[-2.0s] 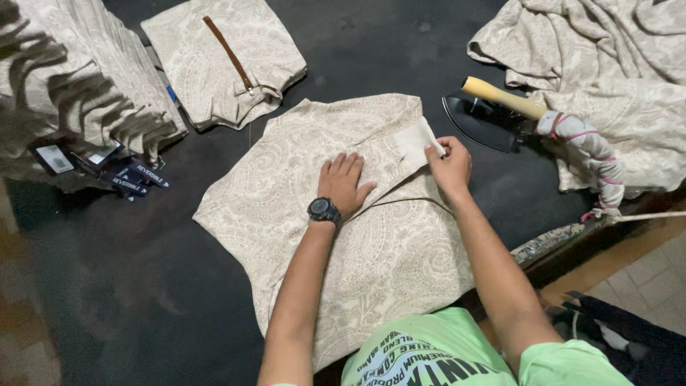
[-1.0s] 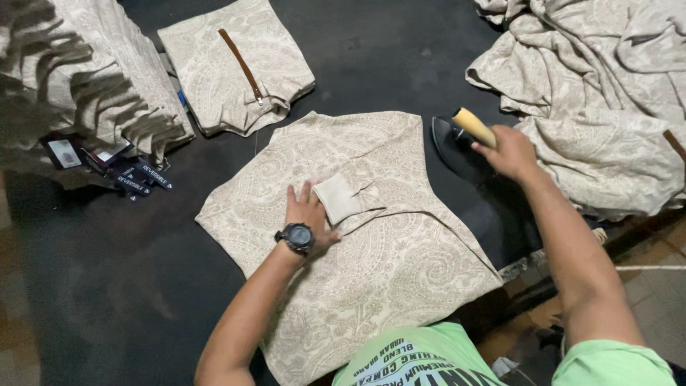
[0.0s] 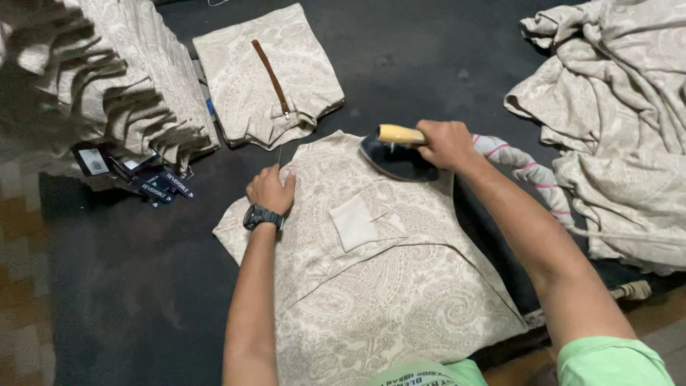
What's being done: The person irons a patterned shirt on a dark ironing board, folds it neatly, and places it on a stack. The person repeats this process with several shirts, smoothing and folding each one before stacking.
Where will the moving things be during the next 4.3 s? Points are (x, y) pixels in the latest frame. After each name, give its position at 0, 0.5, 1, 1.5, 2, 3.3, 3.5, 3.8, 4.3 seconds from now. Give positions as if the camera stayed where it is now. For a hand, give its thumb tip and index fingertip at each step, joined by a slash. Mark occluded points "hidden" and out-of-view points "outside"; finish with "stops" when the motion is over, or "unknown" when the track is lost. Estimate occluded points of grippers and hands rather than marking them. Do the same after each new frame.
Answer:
beige paisley shirt with brown zipper: (370, 257) (370, 257) (366, 255) (357, 264) (366, 264) (379, 249) (369, 251) (358, 235) (327, 246)
black iron with wooden handle: (402, 153) (341, 146) (350, 135) (317, 230) (287, 229) (528, 156) stops
left hand: (294, 174)/(279, 168) (287, 164)/(274, 172) (225, 217)/(219, 227) (218, 212)/(217, 223) (279, 325)/(270, 320) (437, 258)/(420, 247) (469, 190)/(451, 189) (437, 163)/(431, 162) (359, 193)/(346, 189)
right hand: (413, 147)/(418, 136) (351, 131)/(342, 122) (356, 131)/(367, 123) (315, 228)/(311, 215) (286, 235)/(245, 214) (503, 242)/(526, 234) (496, 306)/(517, 298) (493, 322)/(493, 322) (432, 367)/(429, 352)

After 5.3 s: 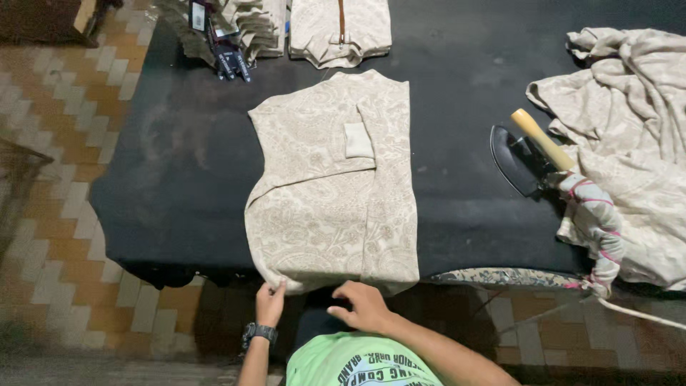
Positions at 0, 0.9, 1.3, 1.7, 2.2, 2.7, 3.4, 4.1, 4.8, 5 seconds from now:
beige paisley shirt with brown zipper: (334, 182) (354, 167) (352, 146) (352, 146) (351, 155) (353, 165) (351, 182) (349, 187) (354, 172) (353, 167)
left hand: (285, 276)/(284, 283) (346, 134)/(341, 130) (326, 107)/(315, 95) (334, 105)/(327, 90) (303, 223)/(299, 224) (315, 262)/(311, 262) (324, 298)/(321, 291) (304, 316)/(317, 303) (309, 261)/(300, 264) (310, 268)/(307, 276)
right hand: (331, 311)/(337, 297) (359, 283)/(360, 286) (367, 203)/(373, 205) (363, 144)/(374, 128) (408, 247)/(413, 250) (397, 269)/(403, 272) (384, 294)/(386, 285) (400, 310)/(389, 300) (402, 266)/(413, 265) (401, 266)/(405, 270)

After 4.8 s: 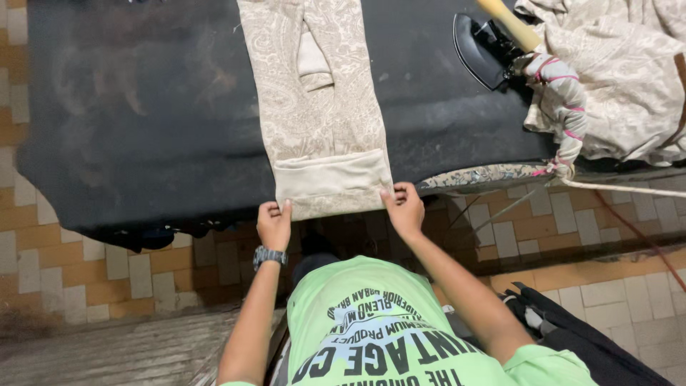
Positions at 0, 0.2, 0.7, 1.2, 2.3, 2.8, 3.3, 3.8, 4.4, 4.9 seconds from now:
beige paisley shirt with brown zipper: (319, 102) (319, 98) (320, 84) (326, 90) (321, 60) (331, 105) (342, 117) (337, 116) (341, 105) (341, 105)
black iron with wooden handle: (493, 45) (493, 45) (493, 45) (493, 45) (493, 45) (493, 45) (493, 45) (493, 45) (464, 42) (276, 41)
left hand: (290, 204)/(282, 208) (292, 211)/(291, 219) (253, 142)/(249, 123) (260, 30)/(266, 33) (269, 98)/(268, 102) (269, 112)/(258, 115) (271, 49)/(269, 62) (264, 44)/(256, 44) (278, 156)/(276, 155) (278, 154)/(285, 160)
right hand: (384, 195)/(395, 192) (383, 195)/(388, 199) (415, 135)/(417, 121) (359, 16)/(360, 29) (377, 73)/(378, 74) (379, 97)/(390, 87) (366, 30)/(376, 40) (367, 27)/(383, 19) (469, 40)/(488, 27) (283, 47)/(265, 4)

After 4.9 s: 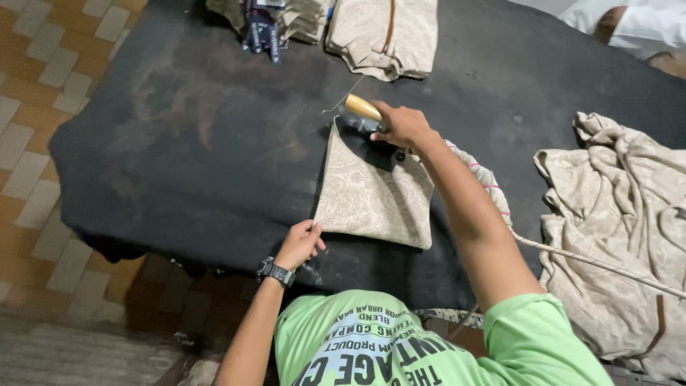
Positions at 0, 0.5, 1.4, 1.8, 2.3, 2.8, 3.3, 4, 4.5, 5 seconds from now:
beige paisley shirt with brown zipper: (373, 191) (373, 191) (373, 191) (374, 189) (408, 140) (371, 185) (371, 186) (372, 206) (378, 201) (373, 189)
black iron with wooden handle: (370, 134) (372, 200) (473, 230) (515, 220) (515, 220) (515, 220) (515, 220) (515, 220) (515, 220) (502, 211)
left hand: (322, 223)/(324, 228) (303, 229)/(302, 226) (341, 193)/(330, 181) (349, 140)/(332, 142) (347, 150)/(353, 136) (324, 194)/(320, 186) (334, 177)/(329, 178) (354, 127)/(344, 133) (347, 113)/(344, 120) (322, 209)/(313, 214)
right hand: (371, 139)/(371, 100) (384, 219)/(358, 173) (484, 251)/(485, 208) (446, 168)/(462, 168) (471, 182)/(475, 165) (427, 226)/(434, 214) (428, 202)/(420, 206) (438, 160)/(437, 169) (441, 147)/(442, 155) (512, 211)/(525, 209)

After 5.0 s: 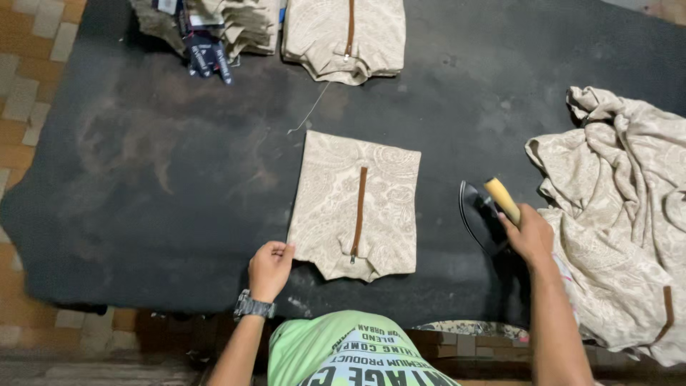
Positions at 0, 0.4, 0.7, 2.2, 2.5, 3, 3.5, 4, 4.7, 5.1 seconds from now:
beige paisley shirt with brown zipper: (356, 206) (356, 206) (356, 206) (356, 206) (359, 211) (372, 179) (358, 4) (363, 1) stops
black iron with wooden handle: (490, 216) (374, 171) (312, 173) (516, 235) (516, 235) (516, 235) (516, 235) (516, 235) (531, 230) (525, 224)
beige paisley shirt with brown zipper: (622, 289) (622, 289) (622, 289) (622, 289) (622, 289) (622, 289) (622, 289) (622, 289) (622, 289) (602, 280)
left hand: (293, 244)/(286, 249) (293, 240)/(281, 241) (282, 243)/(270, 242) (299, 253)/(283, 248) (302, 243)/(300, 246) (311, 157)/(323, 148) (311, 24)/(307, 21) (315, 43)/(295, 28) (350, 198)/(333, 182) (342, 230)/(332, 209)
right hand: (500, 215)/(514, 211) (386, 171)/(376, 133) (327, 176)/(298, 140) (482, 242)/(499, 236) (410, 262)/(422, 260) (445, 170)/(434, 161) (413, 44)/(408, 45) (395, 94)/(401, 88) (548, 240)/(561, 233) (607, 271)/(647, 258)

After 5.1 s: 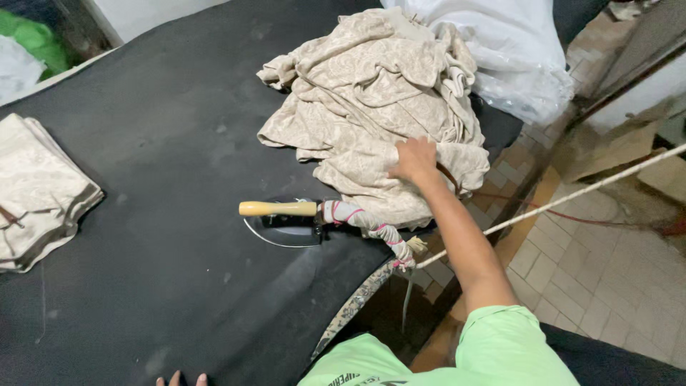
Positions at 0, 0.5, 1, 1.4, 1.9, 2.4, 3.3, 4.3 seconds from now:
beige paisley shirt with brown zipper: (405, 177) (385, 89) (160, 372) outside (87, 328) (129, 307) stops
left hand: (202, 351)/(174, 348) (184, 349)/(160, 328) outside outside outside outside unknown
right hand: (389, 176)/(398, 144) (407, 79)/(421, 35) outside outside/(121, 339) (130, 240)/(95, 213) (345, 355)/(349, 347) (372, 320)/(374, 316) outside/(329, 382)

